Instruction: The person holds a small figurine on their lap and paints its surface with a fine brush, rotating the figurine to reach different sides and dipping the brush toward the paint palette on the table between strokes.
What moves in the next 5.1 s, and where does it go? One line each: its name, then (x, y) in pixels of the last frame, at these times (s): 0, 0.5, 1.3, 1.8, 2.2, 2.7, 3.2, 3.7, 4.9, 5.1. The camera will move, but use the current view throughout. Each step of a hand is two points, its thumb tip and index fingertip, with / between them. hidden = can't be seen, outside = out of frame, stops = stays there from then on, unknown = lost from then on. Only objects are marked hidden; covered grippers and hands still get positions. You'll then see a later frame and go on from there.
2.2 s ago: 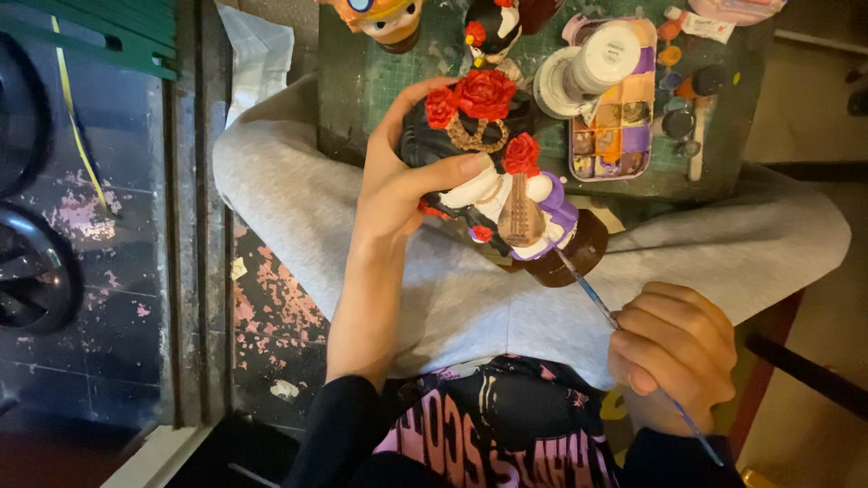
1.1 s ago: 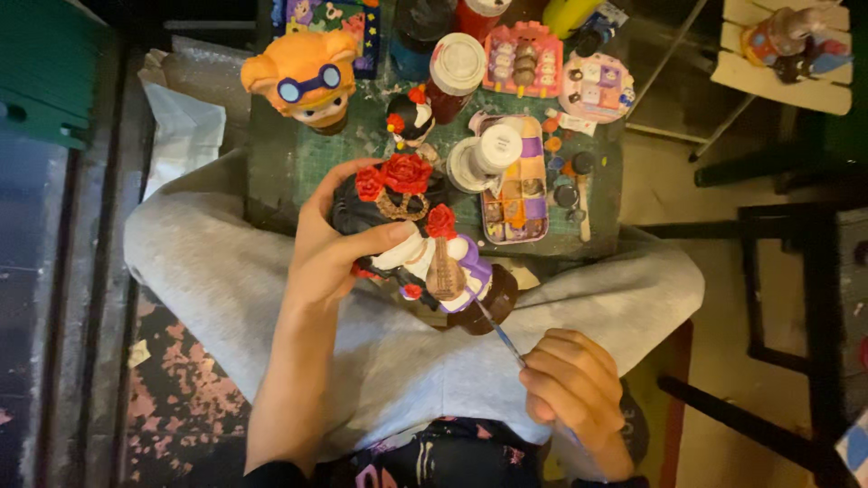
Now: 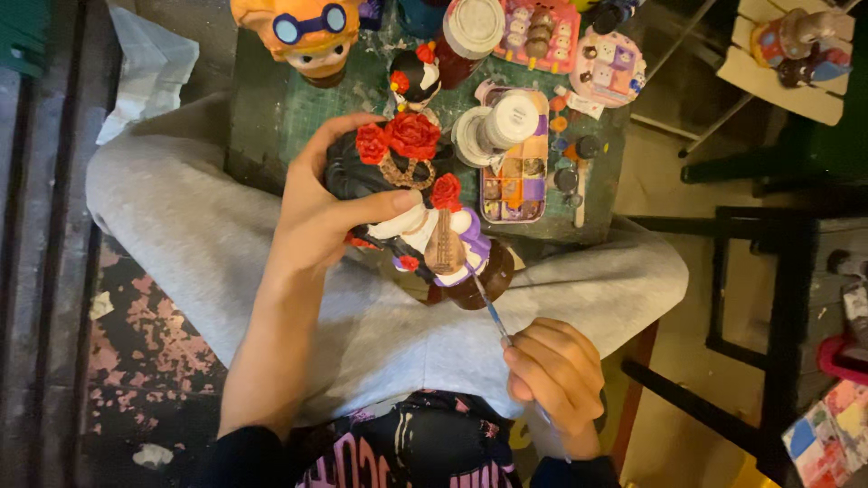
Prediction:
figurine with red roses and purple dress: (415, 203) (414, 205) (417, 207) (416, 208) (415, 209) (414, 210) (419, 226) (416, 241) stops
thin blue paintbrush: (515, 352) (526, 369) (549, 352) (538, 358) (534, 352) (560, 344) (597, 357) (569, 384) (557, 399) (550, 395)
left hand: (407, 199)/(379, 120) (406, 201)/(381, 122) (405, 205)/(381, 127) (403, 208)/(378, 128) (404, 208)/(380, 128) (403, 210)/(380, 127) (402, 234)/(390, 130) (394, 253)/(386, 139) stops
right hand: (506, 375)/(514, 347) (525, 387)/(520, 352) (556, 375)/(536, 340) (553, 390)/(536, 348) (545, 378)/(531, 345) (569, 370)/(546, 338) (631, 386)/(597, 346) (574, 397)/(544, 347) (545, 386)/(535, 357) (544, 388)/(537, 356)

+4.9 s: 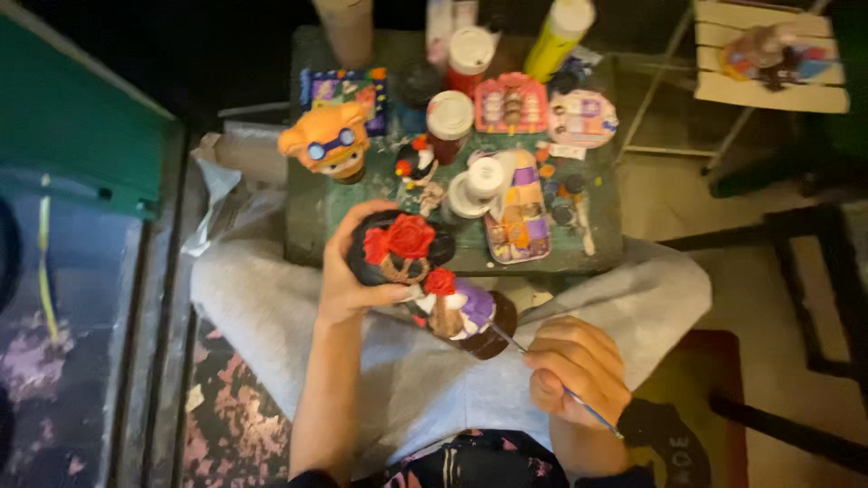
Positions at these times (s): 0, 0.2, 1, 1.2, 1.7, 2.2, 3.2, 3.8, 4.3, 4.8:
figurine with red roses and purple dress: (426, 279) (427, 275) (425, 289) (419, 301) (397, 328) (395, 325) (449, 326) (456, 326) (455, 325) (456, 313)
thin blue paintbrush: (553, 380) (546, 376) (595, 335) (595, 345) (559, 360) (556, 362) (602, 386) (600, 406) (600, 421) (618, 410)
left hand: (407, 293)/(392, 206) (409, 290)/(391, 202) (402, 309)/(395, 213) (387, 324)/(392, 220) (343, 315)/(393, 229) (340, 323)/(392, 229) (425, 304)/(450, 236) (432, 303)/(451, 238) (433, 304)/(451, 239) (433, 297)/(443, 234)
right hand: (536, 366)/(532, 349) (534, 367)/(534, 347) (621, 339)/(593, 328) (648, 357)/(603, 342) (588, 369)/(552, 350) (588, 380)/(548, 354) (646, 406)/(593, 384) (632, 432)/(581, 398) (651, 449)/(590, 415) (673, 443)/(612, 405)

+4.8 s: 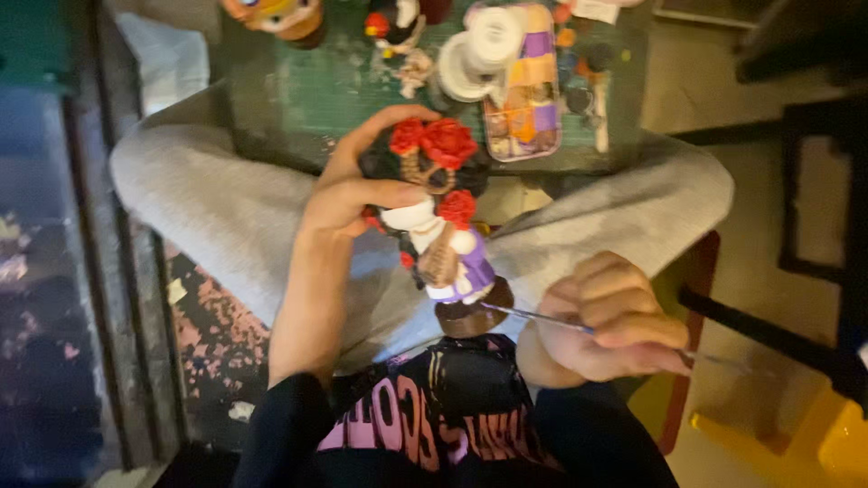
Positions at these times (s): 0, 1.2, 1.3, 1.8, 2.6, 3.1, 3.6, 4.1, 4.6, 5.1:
figurine with red roses and purple dress: (441, 221) (434, 210) (430, 206) (433, 195) (433, 198) (433, 199) (428, 200) (426, 202) (430, 193) (430, 189)
thin blue paintbrush: (617, 336) (596, 293) (575, 309) (550, 344) (536, 348) (566, 349) (538, 356) (530, 351) (512, 347) (547, 341)
left hand: (413, 202)/(428, 120) (412, 207)/(418, 113) (415, 197)/(417, 110) (421, 180)/(413, 100) (420, 186)/(414, 106) (415, 187)/(412, 108) (412, 189)/(411, 107) (408, 192)/(403, 113) (410, 183)/(399, 109) (417, 183)/(401, 106)
right hand: (673, 374)/(610, 329) (633, 318)/(591, 290) (629, 345)/(586, 308) (563, 400)/(538, 328) (537, 390)/(522, 322) (567, 379)/(544, 324) (530, 395)/(516, 330) (521, 396)/(511, 331) (503, 377)/(499, 325) (555, 381)/(525, 322)

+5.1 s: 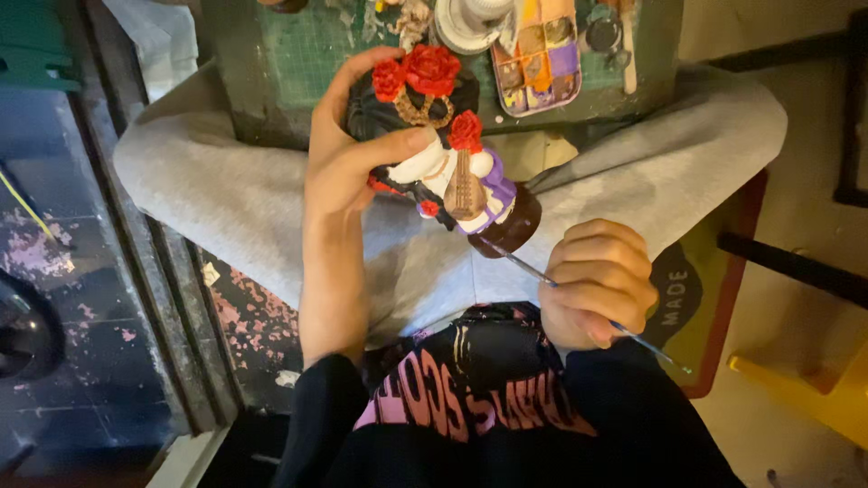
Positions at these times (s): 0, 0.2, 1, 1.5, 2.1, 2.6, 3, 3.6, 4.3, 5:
figurine with red roses and purple dress: (441, 146) (440, 148) (430, 133) (425, 122) (430, 114) (427, 117) (427, 120) (427, 118) (460, 155) (458, 155)
thin blue paintbrush: (583, 305) (579, 305) (597, 266) (585, 244) (591, 235) (587, 251) (579, 247) (585, 244) (606, 193) (618, 112)
left hand: (425, 140)/(399, 53) (425, 139)/(399, 52) (414, 127)/(376, 43) (397, 110)/(363, 33) (404, 99)/(368, 23) (400, 105)/(367, 29) (401, 107)/(367, 31) (401, 110)/(363, 33) (423, 128)/(406, 43) (431, 152)/(380, 47)
right hand: (595, 350)/(557, 285) (587, 337)/(556, 286) (611, 293)/(585, 253) (599, 261)/(574, 231) (599, 248)/(572, 222) (585, 260)/(562, 229) (576, 264)/(553, 231) (584, 262)/(560, 227) (628, 245)/(618, 216) (652, 147)/(632, 123)

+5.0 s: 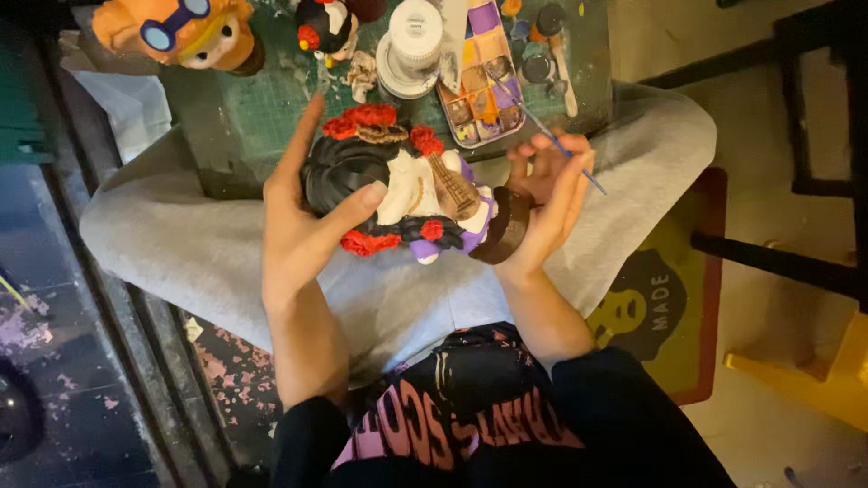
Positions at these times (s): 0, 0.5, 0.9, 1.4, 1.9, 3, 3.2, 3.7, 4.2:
figurine with red roses and purple dress: (407, 190) (415, 197) (412, 213) (420, 220) (429, 215) (419, 208) (420, 204) (421, 254) (416, 229)
thin blue paintbrush: (551, 136) (564, 144) (560, 216) (565, 201) (582, 166) (560, 183) (559, 191) (552, 256) (545, 204)
left hand: (377, 190)/(322, 100) (385, 211)/(339, 113) (277, 227)/(353, 125) (285, 232)/(371, 145) (410, 277)/(377, 143) (331, 245)/(364, 132) (333, 229)/(369, 131) (361, 244)/(368, 182) (346, 249)/(361, 163)
right hand: (585, 164)/(566, 145) (589, 163)/(572, 140) (604, 254)/(581, 231) (617, 240)/(591, 219) (620, 191)/(596, 170) (601, 209)/(576, 193) (599, 211)/(571, 195) (600, 285)/(568, 263) (583, 221)/(547, 211)

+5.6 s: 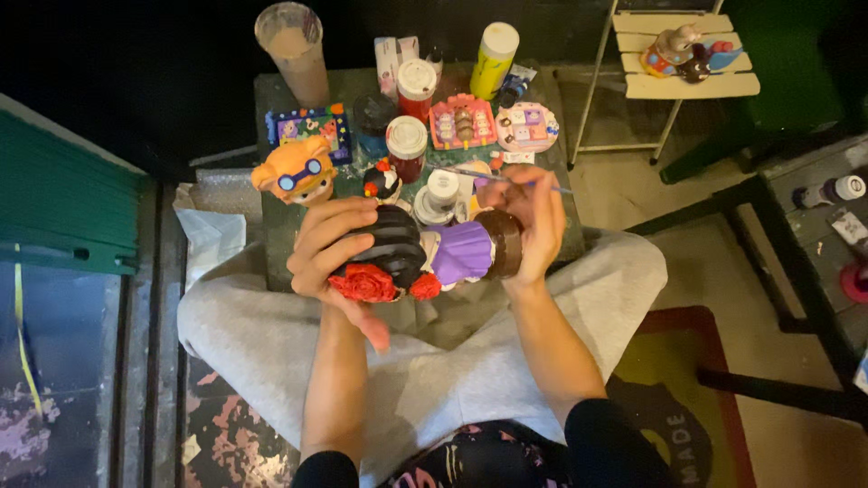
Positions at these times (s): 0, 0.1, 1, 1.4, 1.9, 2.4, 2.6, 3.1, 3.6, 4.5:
figurine with red roses and purple dress: (420, 253) (421, 251) (432, 161) (427, 188) (425, 187) (393, 149) (390, 164) (379, 180) (389, 178) (393, 171)
thin blue paintbrush: (509, 179) (502, 177) (542, 142) (533, 167) (534, 165) (485, 109) (515, 112) hidden hidden (570, 185)
left hand: (382, 353)/(366, 233) (372, 353)/(364, 233) (343, 113)/(373, 124) (376, 169)/(375, 139) (376, 215)/(367, 133) (349, 155)/(335, 104) (356, 172)/(331, 112) (319, 198)/(319, 146) (343, 194)/(325, 142) (379, 197)/(317, 133)
right hand: (554, 184)/(520, 182) (548, 178)/(517, 180) (571, 154)/(540, 142) (554, 172)/(527, 161) (576, 193)/(553, 176) (526, 127)/(498, 118) (543, 124)/(522, 107) (447, 211)/(455, 161) (483, 156)/(506, 97) (579, 180)/(548, 157)

